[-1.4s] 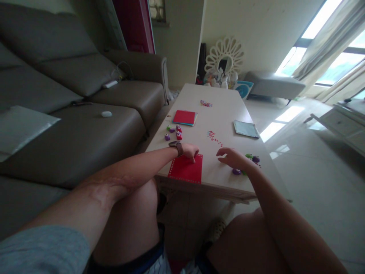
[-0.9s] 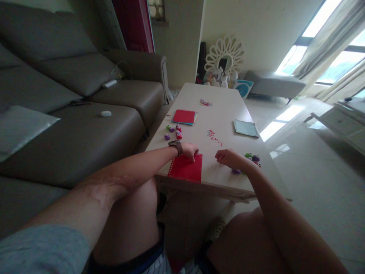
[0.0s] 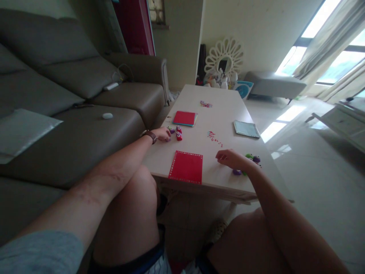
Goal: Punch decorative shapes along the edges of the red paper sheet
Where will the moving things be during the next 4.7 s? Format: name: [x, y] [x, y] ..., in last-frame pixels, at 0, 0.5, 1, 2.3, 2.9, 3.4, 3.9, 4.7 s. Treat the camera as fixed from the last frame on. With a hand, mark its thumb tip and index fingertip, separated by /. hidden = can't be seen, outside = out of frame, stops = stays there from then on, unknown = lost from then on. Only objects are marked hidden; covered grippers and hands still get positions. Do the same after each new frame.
purple craft punch: [168, 139] [184, 140] [205, 151] [211, 155] [210, 156] stops
left hand: [169, 142]/[170, 138] [185, 143]/[185, 138] [206, 156]/[207, 151] [192, 161]/[198, 155] [192, 162]/[196, 158] [192, 162]/[198, 158] [193, 158]/[198, 157] [197, 159]/[203, 155]
right hand: [220, 161]/[217, 161] [218, 159]/[215, 160] [203, 157]/[204, 154] [213, 158]/[210, 155] [213, 159]/[210, 157] [213, 160]/[209, 158] stops

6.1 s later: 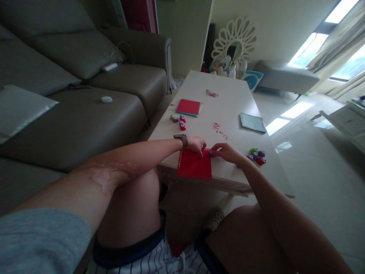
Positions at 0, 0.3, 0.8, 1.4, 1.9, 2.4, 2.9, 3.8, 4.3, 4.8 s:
purple craft punch: [212, 153] [211, 153] [211, 153] [215, 150] [223, 151] [225, 152] [226, 153] hidden hidden hidden
left hand: [201, 157]/[201, 153] [202, 157]/[202, 154] [211, 152]/[202, 154] [206, 152]/[202, 153] [200, 158]/[201, 154] [199, 157]/[200, 154] [199, 158]/[200, 153] [200, 158]/[202, 153] [201, 155]/[202, 151] [199, 157]/[201, 153]
right hand: [211, 152]/[210, 154] [209, 152]/[209, 153] [207, 151]/[210, 153] [214, 149]/[214, 150] [222, 151]/[222, 150] [219, 152]/[214, 148] [227, 151]/[223, 148] [222, 159]/[217, 156] stops

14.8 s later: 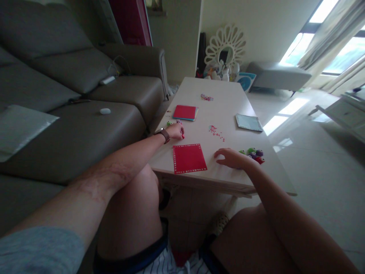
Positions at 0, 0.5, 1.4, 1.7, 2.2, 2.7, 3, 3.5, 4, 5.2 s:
red craft punch: [182, 135] [183, 136] [182, 136] [183, 136] [182, 136] [183, 136] [182, 136] [192, 138] [209, 144] [215, 151]
left hand: [183, 141]/[183, 137] [182, 141]/[183, 137] [181, 140]/[183, 137] [182, 140]/[183, 137] [182, 141]/[183, 137] [182, 140]/[183, 137] [181, 141]/[183, 137] [193, 142]/[195, 135] [209, 149]/[211, 137] [198, 145]/[194, 145]
right hand: [217, 161]/[213, 159] [217, 161]/[214, 159] [217, 161]/[213, 159] [217, 161]/[213, 159] [217, 161]/[214, 159] [217, 161]/[214, 159] [217, 161]/[213, 160] [214, 153]/[210, 146] [206, 148]/[205, 146] [216, 153]/[213, 151]

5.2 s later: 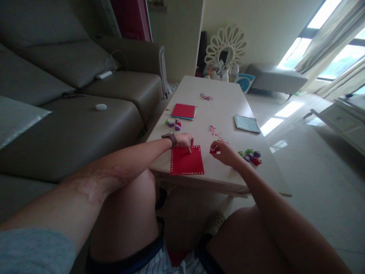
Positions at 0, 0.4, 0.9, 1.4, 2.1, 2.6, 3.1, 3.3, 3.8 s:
red paper sheet with punched edges: [187, 160] [186, 161] [190, 162] [192, 162] [193, 164] stops
red craft punch: [213, 151] [212, 151] [211, 151] [211, 152] [210, 156] stops
left hand: [197, 145]/[193, 144] [195, 147]/[194, 144] [196, 151]/[197, 150] [198, 151]/[200, 149] [198, 154]/[201, 147] [199, 161]/[198, 156] [199, 162]/[198, 157] [202, 161]/[199, 157] [209, 156]/[200, 157]
right hand: [214, 153]/[211, 151] [214, 154]/[211, 152] [211, 154]/[211, 152] [210, 155]/[210, 153] [209, 160]/[206, 157] [208, 158]/[209, 158] [207, 156]/[207, 157] stops

